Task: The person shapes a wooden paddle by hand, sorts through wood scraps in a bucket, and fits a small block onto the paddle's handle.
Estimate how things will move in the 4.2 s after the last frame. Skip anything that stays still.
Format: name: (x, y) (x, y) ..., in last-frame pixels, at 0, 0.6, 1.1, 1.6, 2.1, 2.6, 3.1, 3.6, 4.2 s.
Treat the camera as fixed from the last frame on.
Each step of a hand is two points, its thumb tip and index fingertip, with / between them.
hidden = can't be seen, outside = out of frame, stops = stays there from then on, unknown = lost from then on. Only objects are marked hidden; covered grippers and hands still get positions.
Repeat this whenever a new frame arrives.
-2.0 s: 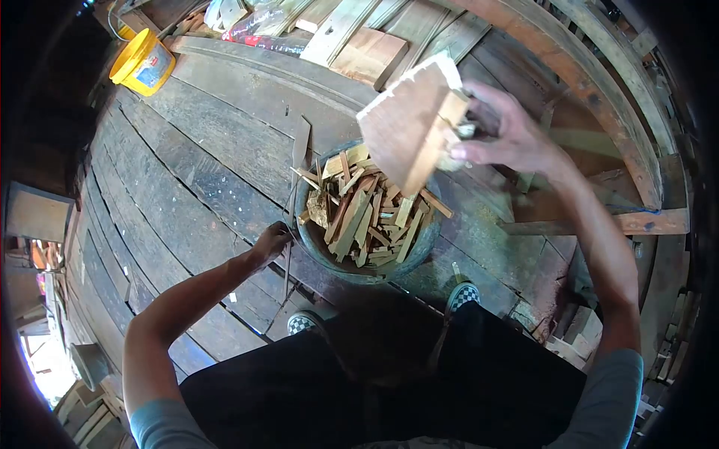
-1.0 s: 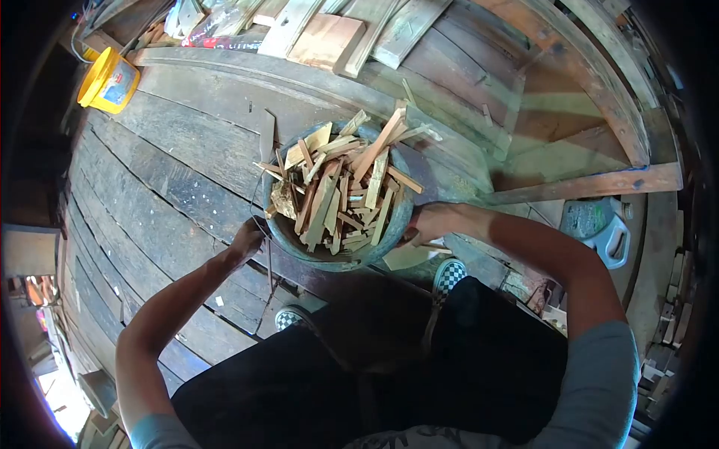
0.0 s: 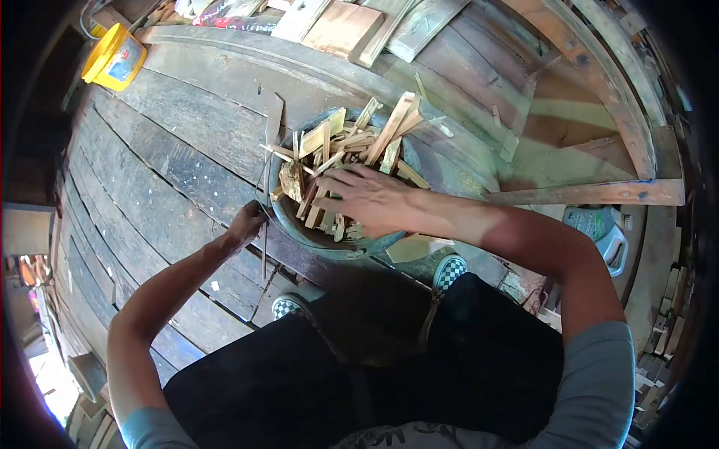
right hand: (364, 219)/(314, 199) (389, 207)/(349, 202) (378, 225)/(329, 223) (384, 235)/(336, 230) (384, 214)/(346, 217) (369, 211)/(322, 212) (345, 185)/(317, 170) (339, 191)/(310, 175) (332, 160)/(308, 140)

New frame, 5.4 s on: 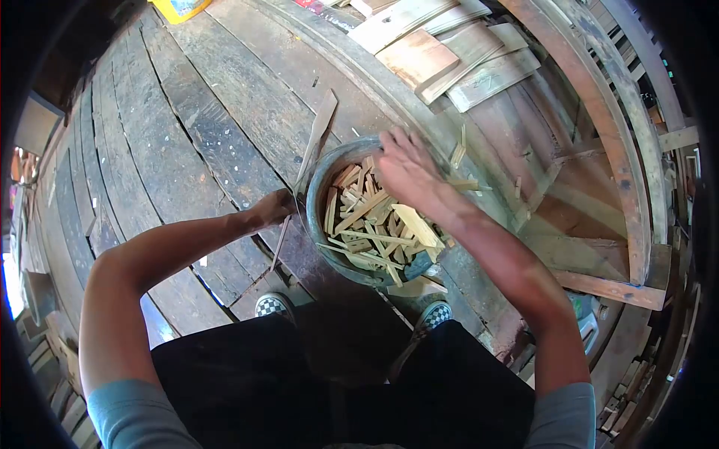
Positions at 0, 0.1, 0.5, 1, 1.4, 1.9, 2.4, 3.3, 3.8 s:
long thin wooden paddle: (300, 180) (299, 179) (297, 180) (295, 179) (297, 176) (302, 173) (276, 139) (254, 80) (259, 86)
small reddish wooden block: hidden hidden hidden hidden (399, 158) (413, 167) (423, 158) (413, 151) (416, 159)
left hand: (298, 209)/(290, 207) (298, 210)/(290, 208) (296, 207)/(288, 205) (295, 207)/(285, 205) (292, 208)/(286, 203) (297, 208)/(293, 205) (277, 161)/(279, 164) (294, 87)/(293, 89) (298, 102)/(298, 96)
right hand: (391, 164)/(390, 158) (384, 166)/(384, 164) (384, 166)/(374, 157) (384, 175)/(369, 169) (420, 162)/(400, 139) (422, 171)/(415, 155) (434, 165)/(415, 137) (412, 161)/(417, 144) (411, 167)/(410, 145)

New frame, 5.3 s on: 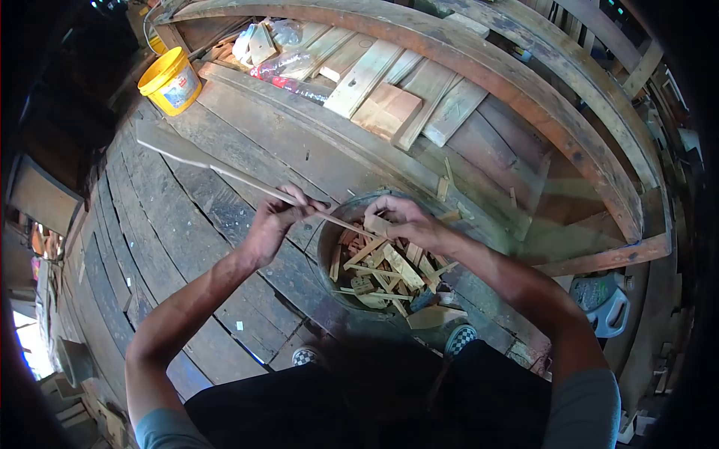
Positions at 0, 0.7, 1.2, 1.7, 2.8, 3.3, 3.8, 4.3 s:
long thin wooden paddle: (253, 182) (278, 160) (239, 189) (232, 194) (251, 194) (248, 194) (254, 196) (258, 204)
small reddish wooden block: (379, 224) (305, 202) (256, 211) (247, 221) (264, 220) (262, 225) (269, 225) (271, 230)
flat tapered wood offcut: (434, 317) (434, 317) (434, 317) (471, 300) (390, 248) stops
short pale wood scrap: (443, 189) (443, 189) (443, 189) (443, 189) (443, 189) (443, 189) (454, 187) (394, 250)
left hand: (309, 207)/(304, 202) (290, 196)/(295, 213) (245, 205)/(248, 220) (239, 216)/(246, 223) (255, 216)/(259, 222) (253, 217)/(259, 228) (258, 217)/(266, 227) (260, 221)/(267, 231)
right hand: (379, 234)/(367, 215) (417, 276)/(426, 268) (448, 322)/(428, 305) (484, 326)/(473, 292) (443, 160)/(439, 145) (469, 207)/(459, 184) (463, 200)/(446, 186) (397, 256)/(383, 242)

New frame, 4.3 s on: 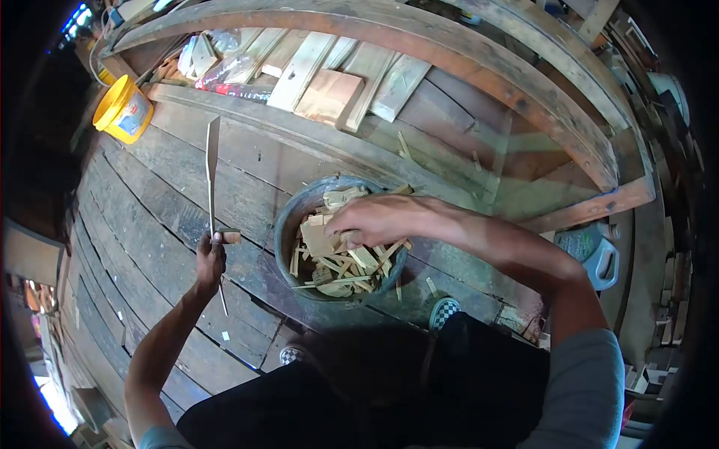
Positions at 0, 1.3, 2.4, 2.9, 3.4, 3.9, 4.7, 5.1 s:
long thin wooden paddle: (212, 216) (194, 266) (229, 185) (230, 206) (243, 202) (252, 205) (248, 205) (249, 212)
small reddish wooden block: (229, 238) (218, 286) (248, 227) (251, 242) (259, 247) (261, 256) stops
narrow wooden stick: (398, 290) (398, 290) (398, 290) (398, 290) (390, 301) (387, 308) (332, 217) (332, 217)
short pale wood scrap: (346, 237) (329, 212) stops
left hand: (217, 231)/(227, 239) (206, 284)/(213, 293) (235, 216)/(237, 231) (233, 231)/(240, 242) (239, 234)/(251, 239) (243, 244)/(253, 249) stops
right hand: (346, 243)/(330, 231) (470, 169)/(472, 159) (395, 236)/(392, 216) (426, 267)/(414, 242) (408, 275)/(395, 269) (408, 289)/(394, 285) (332, 282)/(321, 275) (353, 272)/(342, 263)

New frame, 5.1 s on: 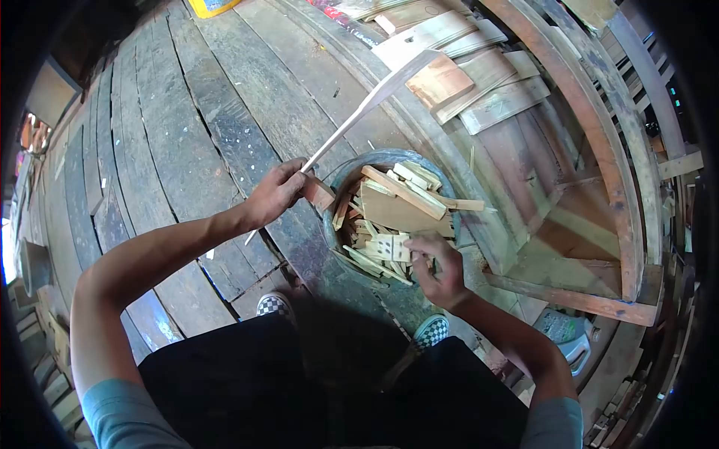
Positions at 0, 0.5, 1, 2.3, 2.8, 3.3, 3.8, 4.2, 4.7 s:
long thin wooden paddle: (331, 141) (333, 136) (332, 138) (340, 137) (382, 186) (383, 189) (375, 185) (345, 169) (346, 172)
small reddish wooden block: (317, 193) (315, 190) (315, 191) (315, 195) (301, 225) (303, 229) (297, 220) (281, 215) (283, 213)
left hand: (310, 172)/(312, 180) (308, 172)/(311, 177) (306, 173)/(308, 183) (305, 173)/(305, 188) (315, 203)/(309, 229) (315, 210)/(311, 231) (306, 196)/(299, 222) (291, 189)/(280, 212) (290, 192)/(285, 210)
right hand: (413, 259)/(410, 246) (412, 246)/(411, 226) (414, 250)/(417, 251) (445, 204)/(447, 177) (482, 154)/(472, 148) (508, 140)/(496, 140) (501, 147)/(494, 147) (471, 176)/(470, 166) (426, 225)/(419, 199)

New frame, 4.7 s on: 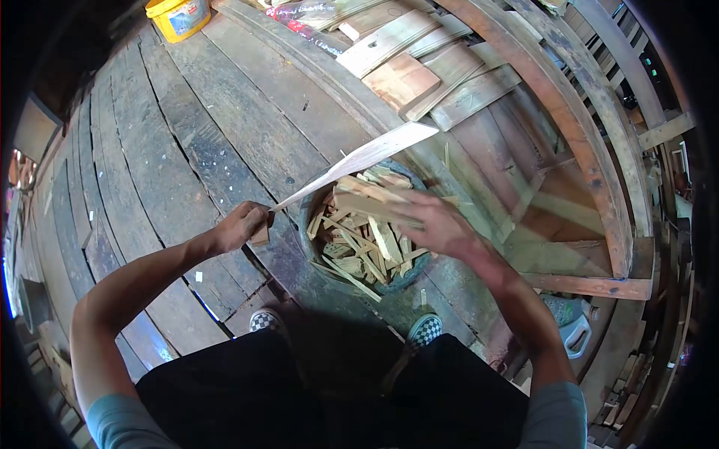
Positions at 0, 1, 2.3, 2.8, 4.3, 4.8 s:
long thin wooden paddle: (317, 184) (316, 179) (311, 180) (320, 201) (335, 193) (333, 217)
small reddish wooden block: (261, 231) (262, 228) (258, 230) (260, 242) (351, 237) (455, 185)
flat tapered wood offcut: (376, 205) (382, 219) stops
pale wood piece with holes: hidden hidden (369, 219) (413, 152) (409, 196) hidden
left hand: (265, 210)/(262, 228) (267, 205)/(261, 226) (265, 205)/(260, 227) (267, 225)/(266, 244) (310, 229)/(316, 241) (287, 232)/(282, 260)
right hand: (399, 228)/(390, 203) (363, 254)/(357, 237) (387, 234)/(388, 226) (426, 180)/(420, 159) (371, 248)/(358, 224) (464, 199)/(466, 176)

